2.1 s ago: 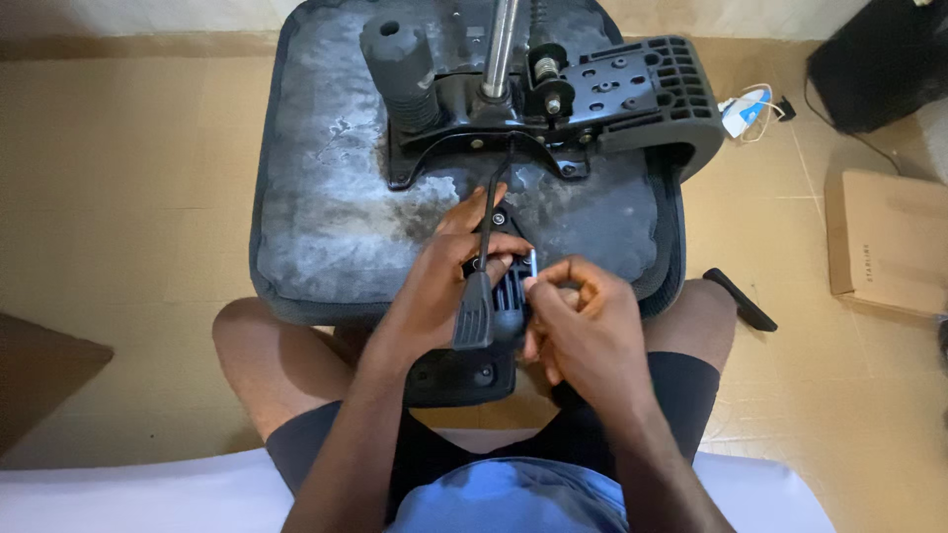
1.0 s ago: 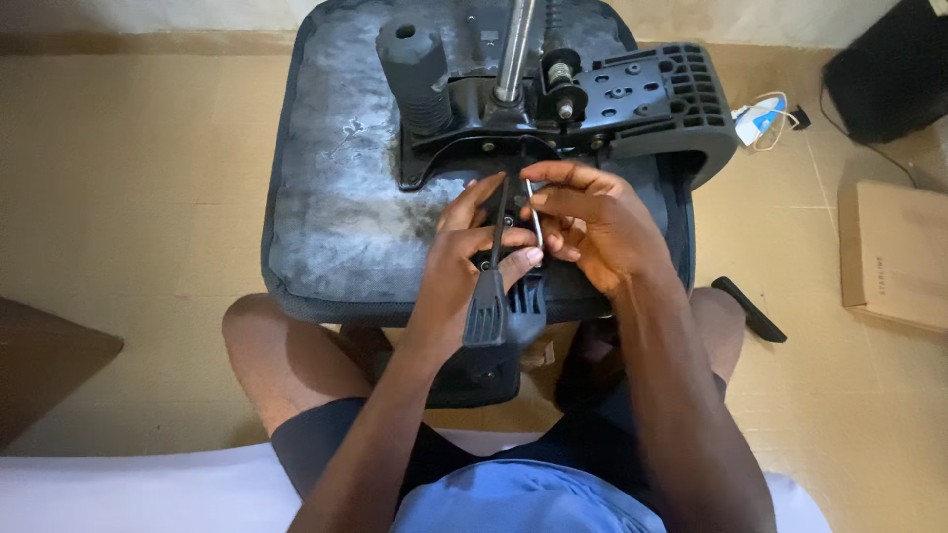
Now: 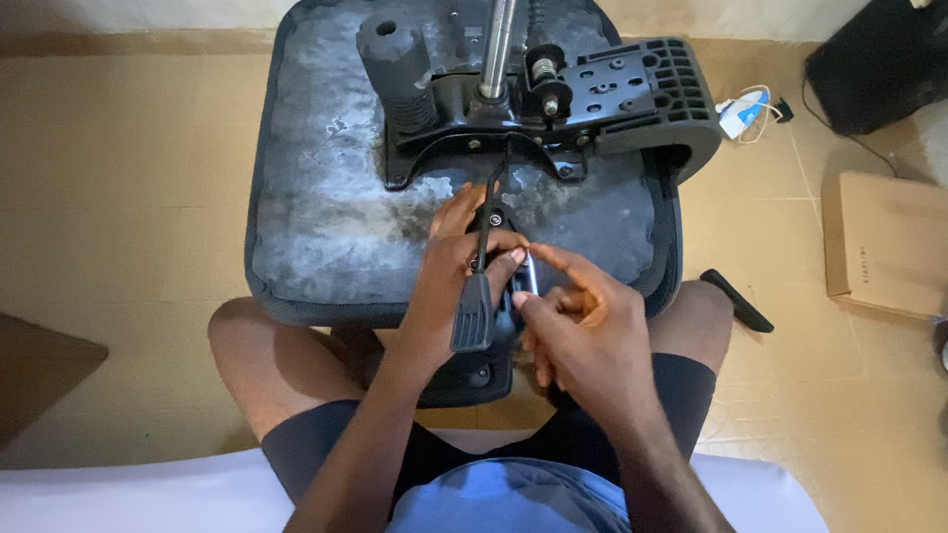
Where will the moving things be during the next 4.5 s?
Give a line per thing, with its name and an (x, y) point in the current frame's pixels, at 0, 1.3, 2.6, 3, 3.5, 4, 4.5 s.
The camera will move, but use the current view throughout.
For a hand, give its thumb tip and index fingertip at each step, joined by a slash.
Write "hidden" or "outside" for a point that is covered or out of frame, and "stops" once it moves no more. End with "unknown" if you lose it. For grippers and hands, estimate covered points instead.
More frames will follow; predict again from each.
silver hex key: (532, 272) (532, 233) (533, 279) (541, 270) (558, 232) (510, 215) (518, 221)
left hand: (518, 255)/(519, 244) (525, 263)/(518, 246) (488, 249)/(506, 223) (494, 246)/(508, 220) (497, 246)/(507, 223) (500, 255)/(508, 234) (518, 267)/(516, 243)
right hand: (520, 303)/(528, 251) (538, 217)/(528, 217) (536, 289)/(525, 275) (550, 287)/(539, 274) (566, 230)/(572, 208) (507, 211)/(506, 208) (537, 220)/(511, 197)

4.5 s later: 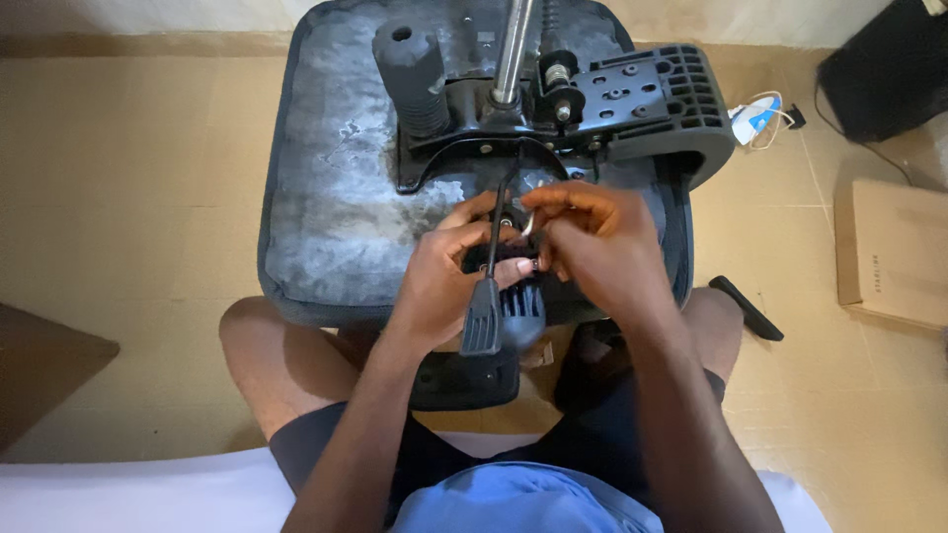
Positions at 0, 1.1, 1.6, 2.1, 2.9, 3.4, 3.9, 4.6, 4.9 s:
silver hex key: (529, 225) (550, 265) (552, 247) (539, 223) (560, 261) (553, 282) (559, 281) (571, 242) (526, 227)
right hand: (548, 224)/(523, 201) (551, 278)/(555, 274) (553, 250)/(534, 232) (552, 228)/(531, 186) (573, 280)/(566, 253) (551, 302)/(553, 268) (562, 305)/(556, 269) (567, 239)/(572, 198) (534, 223)/(537, 174)

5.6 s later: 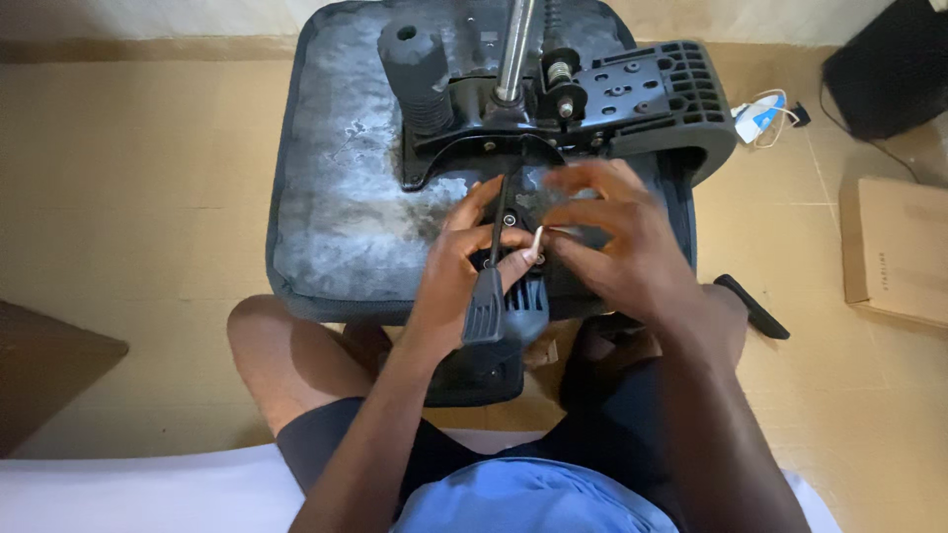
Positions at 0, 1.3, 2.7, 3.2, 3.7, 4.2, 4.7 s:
silver hex key: (538, 237) (548, 250) (563, 231) (563, 236) (545, 251) (542, 247) (581, 285)
left hand: (533, 256)/(533, 243) (526, 260)/(537, 246) (496, 233)/(511, 198) (511, 251)/(514, 223) (515, 250)/(516, 225) (512, 246)/(517, 221) (507, 247)/(512, 221)
right hand: (555, 242)/(550, 220) (548, 260)/(559, 256) (570, 236)/(569, 239) (571, 238)/(575, 231) (551, 251)/(562, 245) (549, 249)/(527, 238) (549, 248)/(552, 256)

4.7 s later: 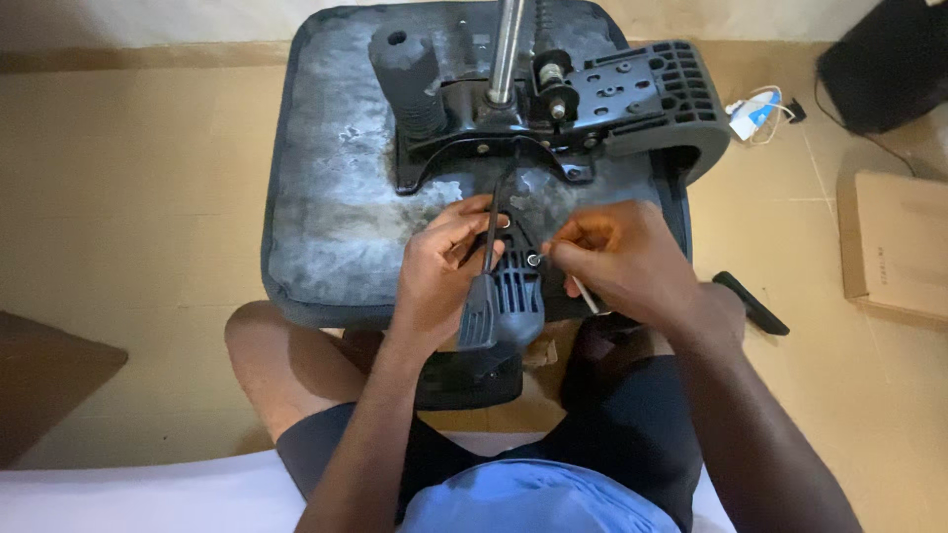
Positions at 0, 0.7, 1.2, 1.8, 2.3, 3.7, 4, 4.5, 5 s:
silver hex key: (576, 284) hidden hidden (534, 213) (530, 215) (541, 274) (556, 264) (561, 234) (544, 230)
left hand: (502, 247)/(506, 221) (500, 246)/(507, 223) (502, 244)/(509, 223) (517, 263)/(523, 240) (539, 257)/(532, 238) (530, 261)/(532, 239) (520, 261)/(530, 242) (531, 254)/(529, 239) (536, 258)/(525, 241)
right hand: (543, 248)/(547, 255) (523, 248)/(548, 257) (544, 260)/(539, 247) (542, 217)/(566, 165) (536, 203)/(520, 170) (535, 314)/(540, 298) (568, 298)/(566, 284) (596, 232)/(585, 226) (547, 273)/(562, 225)

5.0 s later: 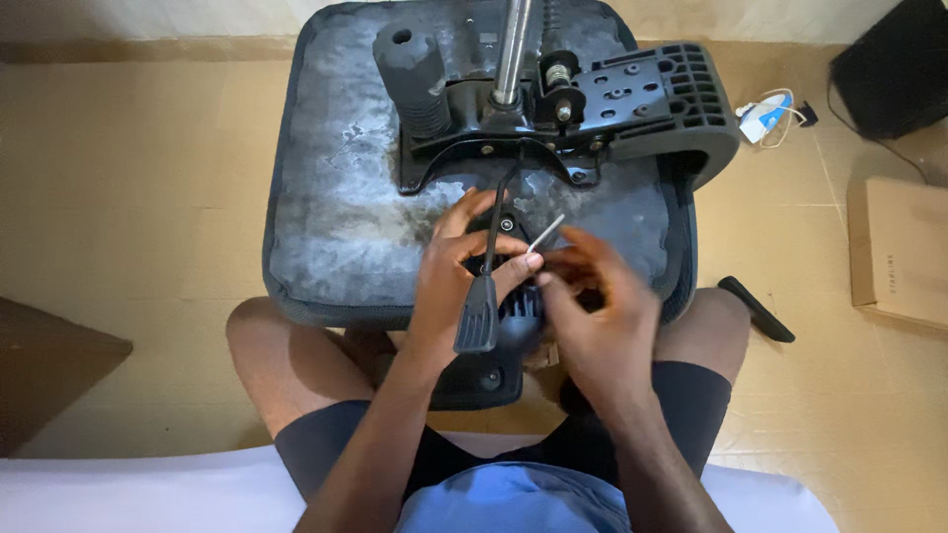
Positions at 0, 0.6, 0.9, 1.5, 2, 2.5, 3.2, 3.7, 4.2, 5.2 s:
silver hex key: (545, 234) (528, 245) (580, 222) (573, 221) (561, 227) (536, 239) (532, 217) (533, 211) (544, 236) (536, 212)
left hand: (536, 261)/(526, 245) (520, 273)/(528, 266) (507, 247)/(505, 216) (518, 265)/(524, 248) (518, 264)/(525, 251) (520, 262)/(522, 256) (541, 266)/(529, 248) (471, 239)/(474, 189) (468, 228)/(478, 192) (470, 228)/(480, 192)
right hand: (548, 277)/(564, 230) (541, 265)/(536, 232) (587, 228)/(584, 210) (571, 235)/(572, 215) (563, 244)/(561, 218) (537, 223)/(524, 232) (532, 193)/(528, 201) (540, 220)/(526, 199) (525, 244)/(526, 246) (544, 219)/(538, 202)

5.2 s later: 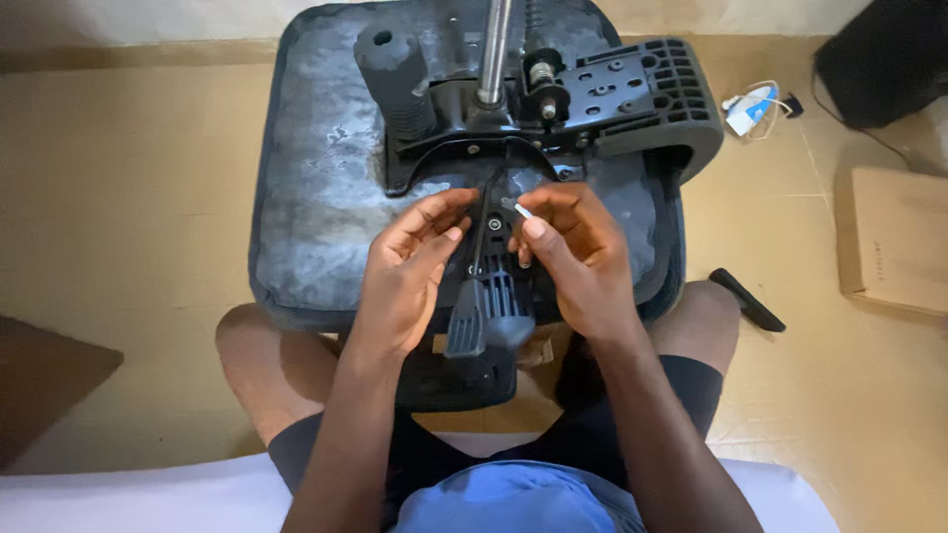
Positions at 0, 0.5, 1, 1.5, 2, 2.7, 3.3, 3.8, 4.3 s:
silver hex key: (524, 215) (534, 219) (544, 224) (530, 212) (528, 214) (526, 217) (522, 222) (528, 205) (512, 193)
left hand: (458, 232)/(468, 195) (457, 233)/(467, 195) (456, 233)/(466, 196) (459, 234)/(468, 196) (458, 235)/(468, 197) (518, 272)/(518, 260) (532, 270)/(520, 251) (476, 236)/(483, 217) (474, 223)/(490, 210)
right hand: (533, 222)/(526, 204) (526, 247)/(516, 250) (567, 200)/(540, 224) (539, 224)/(534, 201) (526, 240)/(523, 248) (532, 198)/(521, 202) (537, 222)/(520, 217) (553, 169)/(541, 151) (523, 171)/(513, 154)

